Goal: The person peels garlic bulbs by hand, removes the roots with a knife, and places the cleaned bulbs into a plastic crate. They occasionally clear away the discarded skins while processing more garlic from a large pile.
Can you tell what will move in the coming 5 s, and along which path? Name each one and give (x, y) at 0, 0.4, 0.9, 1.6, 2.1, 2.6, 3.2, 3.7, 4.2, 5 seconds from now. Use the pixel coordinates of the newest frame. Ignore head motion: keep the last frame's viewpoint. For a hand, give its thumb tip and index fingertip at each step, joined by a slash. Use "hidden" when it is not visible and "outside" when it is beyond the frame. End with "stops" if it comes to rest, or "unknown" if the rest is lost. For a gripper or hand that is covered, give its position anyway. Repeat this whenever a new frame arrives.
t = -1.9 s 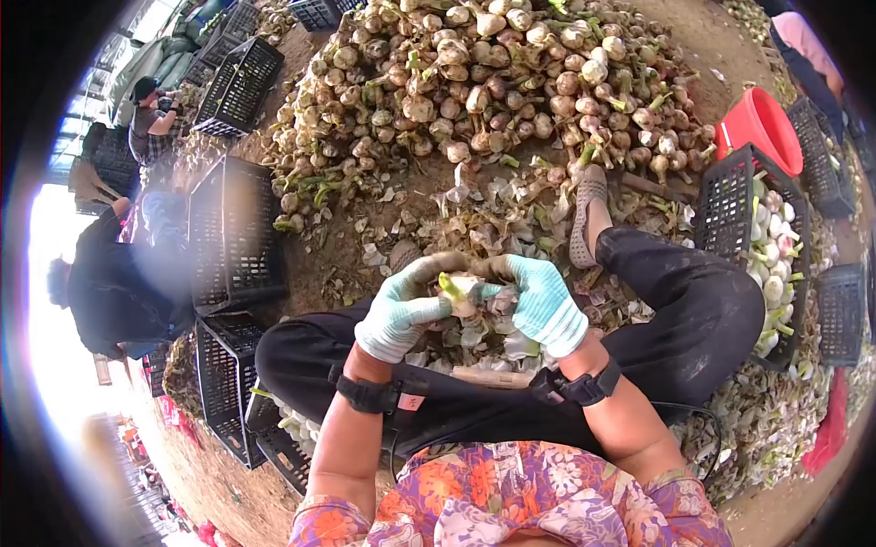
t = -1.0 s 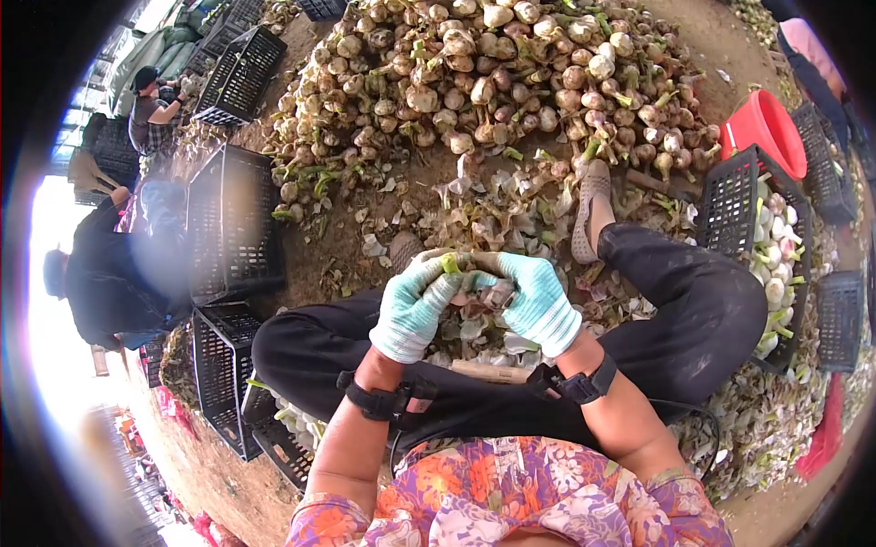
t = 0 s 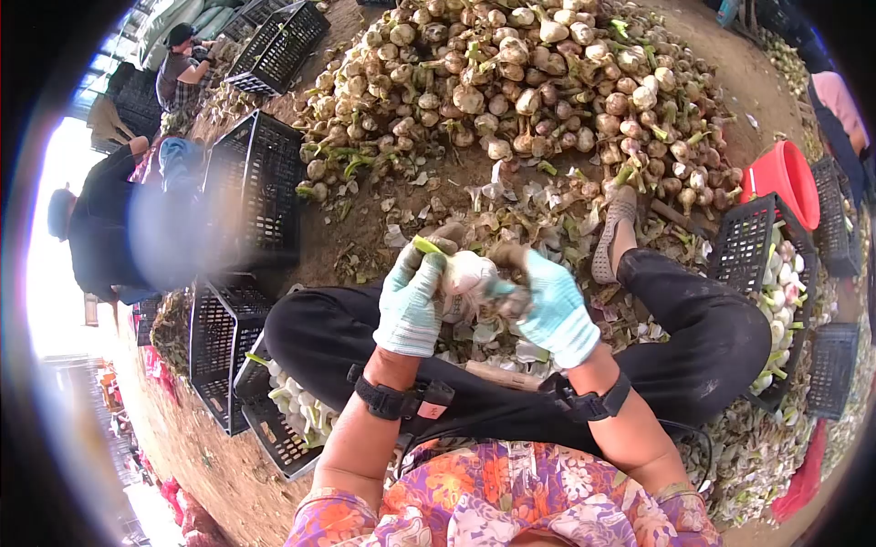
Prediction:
garlic bulb with green stem: (464, 273) (391, 262) (213, 347) hidden hidden hidden hidden hidden hidden hidden
small garlic bulb with thin stem: hidden hidden hidden hidden (459, 222) (464, 248) (488, 254) (477, 230) (493, 266) (460, 234)
small knife with wrapped handle: (511, 302) (448, 312) hidden hidden (486, 217) (500, 251) (524, 263) (520, 269) hidden hidden
left hand: (433, 253)/(443, 241) (360, 248)/(373, 244) (198, 348)/(189, 336) (458, 235)/(460, 225) (475, 233)/(463, 197) (480, 266)/(483, 216) (479, 260)/(496, 223) (450, 207)/(488, 213) (491, 275)/(503, 240) (447, 228)/(467, 206)
right hand: (502, 277)/(497, 266) (446, 274)/(421, 245) (508, 276)/(493, 264) (513, 164)/(516, 159) (476, 208)/(479, 210) (490, 242)/(492, 236) (507, 254)/(509, 251) (516, 257)/(506, 242) (562, 238)/(562, 221) (521, 230)/(521, 227)

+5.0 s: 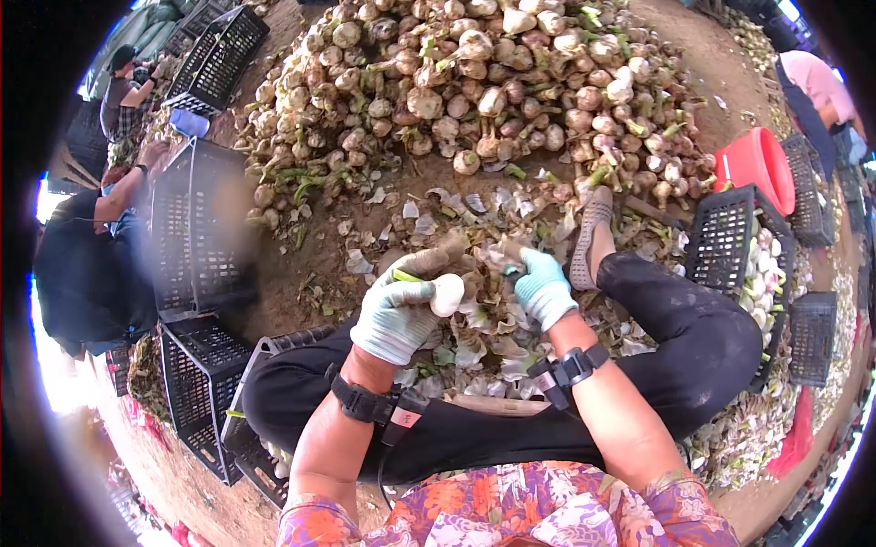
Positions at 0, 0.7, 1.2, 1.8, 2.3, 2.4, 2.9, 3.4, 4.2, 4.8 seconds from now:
garlic bulb with green stem: hidden hidden (440, 313) (453, 360) (479, 324) (478, 332) (472, 314) (462, 353) (443, 335) (446, 344)
small knife with wrapped handle: hidden hidden hidden hidden hidden hidden (545, 343) (537, 321) (520, 330) (496, 306)
left hand: (428, 290)/(446, 256) (275, 317)/(258, 275) (443, 347)/(431, 286) (452, 368)/(467, 313) (475, 334)/(457, 285) (436, 331)/(467, 286) (450, 312)/(448, 279) (487, 375)/(461, 310) (439, 322)/(440, 290) (429, 336)/(441, 301)
right hand: (502, 259)/(501, 255) (535, 187)/(528, 190) (457, 299)/(447, 299) (483, 348)/(465, 332) (518, 325)/(503, 312) (533, 327)/(511, 299) (532, 331)/(512, 315) (533, 296)/(537, 256) (514, 322)/(504, 301) (492, 304)/(486, 297)

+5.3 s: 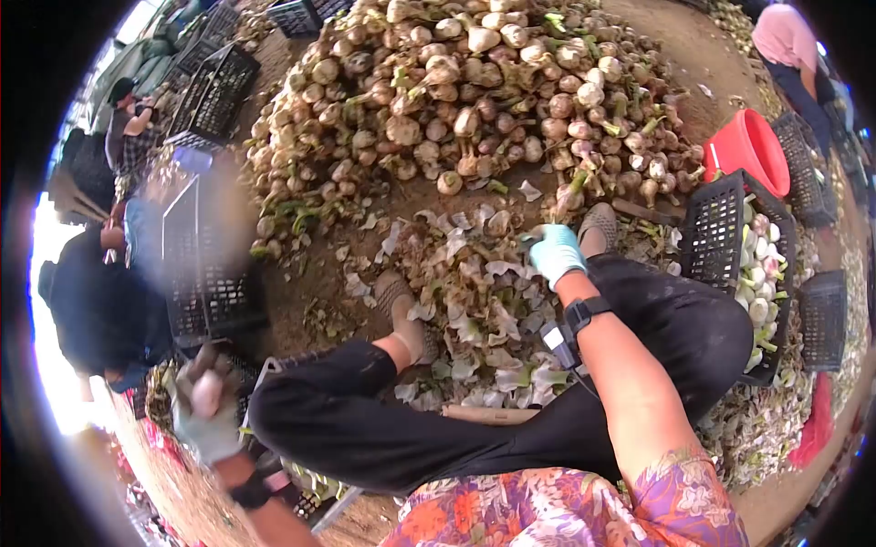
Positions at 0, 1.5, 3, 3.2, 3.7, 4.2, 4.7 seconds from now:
large garlic bulb with thick stem: hidden (412, 362) (380, 376) (373, 389) (392, 371) (332, 339) (171, 245)
small knife with wrapped handle: hidden (469, 340) (436, 372) (440, 376) (443, 373) (429, 380) hidden
left hand: (185, 373)/(199, 357) (421, 397)/(407, 306) (321, 331)/(373, 327) (331, 346)/(385, 341) (387, 342)/(394, 328) (277, 315)/(308, 312) (195, 283)/(220, 256)
right hand: (538, 246)/(537, 238) (464, 318)/(445, 302) (410, 369)/(402, 355) (417, 372)/(402, 352) (430, 361)/(416, 344) (422, 370)/(403, 326) (548, 218)/(549, 216)

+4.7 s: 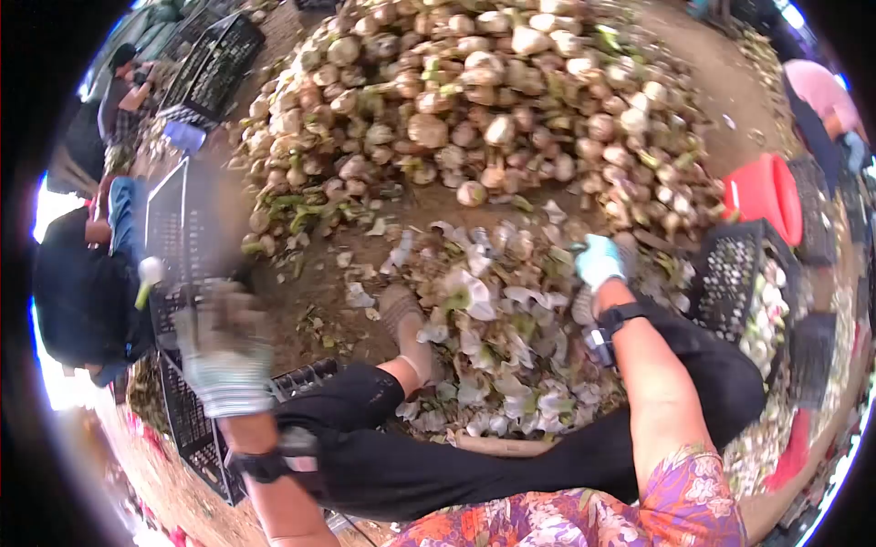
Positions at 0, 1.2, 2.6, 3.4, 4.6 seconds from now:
garlic bulb with pale green stem: hidden (462, 408) (460, 408) (443, 435) (392, 391)
small knife with wrapped handle: hidden (506, 401) (527, 423) (495, 458) (432, 407)
left hand: (183, 319)/(213, 287) (487, 434)/(472, 373) (466, 417)/(449, 373) (416, 428)/(432, 370) (363, 354)/(382, 346)
right hand: (579, 250)/(578, 246) (500, 399)/(497, 378) (524, 412)/(512, 403) (488, 437)/(486, 407) (418, 390)/(401, 365)

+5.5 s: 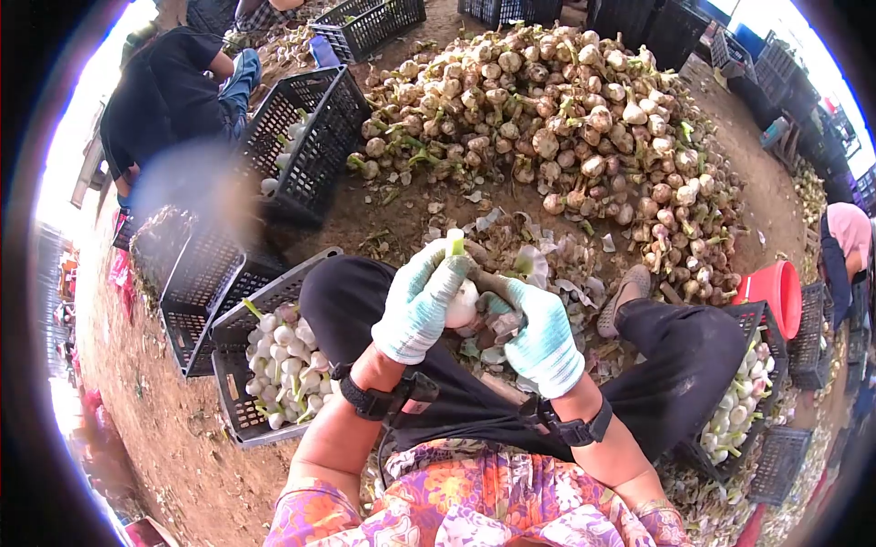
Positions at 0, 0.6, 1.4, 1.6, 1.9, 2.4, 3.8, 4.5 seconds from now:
garlic bulb with long green stem: hidden hidden hidden hidden hidden hidden (545, 257) (557, 239)
small knife with wrapped handle: (505, 324) hidden hidden hidden hidden hidden (576, 268) (595, 283)
heap of discarded garlic skins: (527, 280) (527, 280) (529, 341) (513, 382) (518, 356) (513, 362) stops
left hand: (460, 260)/(470, 255) (163, 320)/(185, 297) (531, 286)/(526, 256) (586, 387)/(578, 379) (601, 367)/(605, 355) (537, 231)/(535, 213) (549, 270)/(562, 227) (560, 229)/(561, 222)
right hand: (490, 308)/(480, 275) (560, 272)/(546, 259) (552, 280)/(550, 270) (596, 387)/(591, 386) (605, 317)/(604, 320) (570, 272)/(566, 268) (571, 259)/(570, 249) (597, 275)/(590, 260)

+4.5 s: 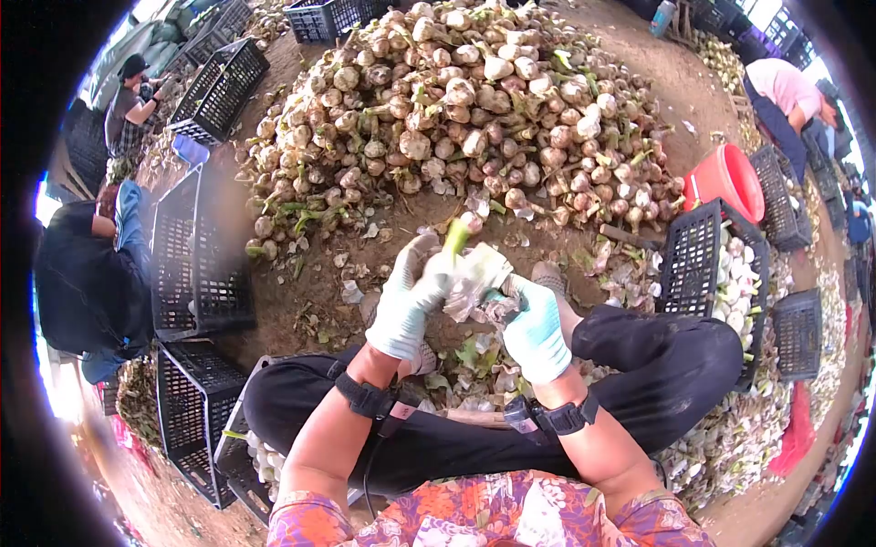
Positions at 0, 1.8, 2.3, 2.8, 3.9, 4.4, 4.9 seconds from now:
garlic bulb with long green stem: (441, 273) (529, 258) hidden hidden hidden hidden hidden
pinkish garlic bulb: (471, 223) hidden (477, 218) (518, 253) (462, 302) (471, 294) (472, 318)
small knife with wrapped handle: (498, 309) (562, 293) hidden hidden hidden (511, 306) hidden
left hand: (436, 265)/(440, 249) (518, 215)/(539, 225) (479, 229)/(464, 205) (501, 232)/(504, 250) (460, 331)/(468, 280) (476, 319)/(445, 256) (472, 312)/(488, 284)
right hand: (496, 299)/(483, 285) (576, 260)/(564, 238) (677, 264)/(675, 246) (540, 263)/(550, 248) (480, 305)/(482, 306) (504, 306)/(501, 288) (496, 314)/(489, 318)

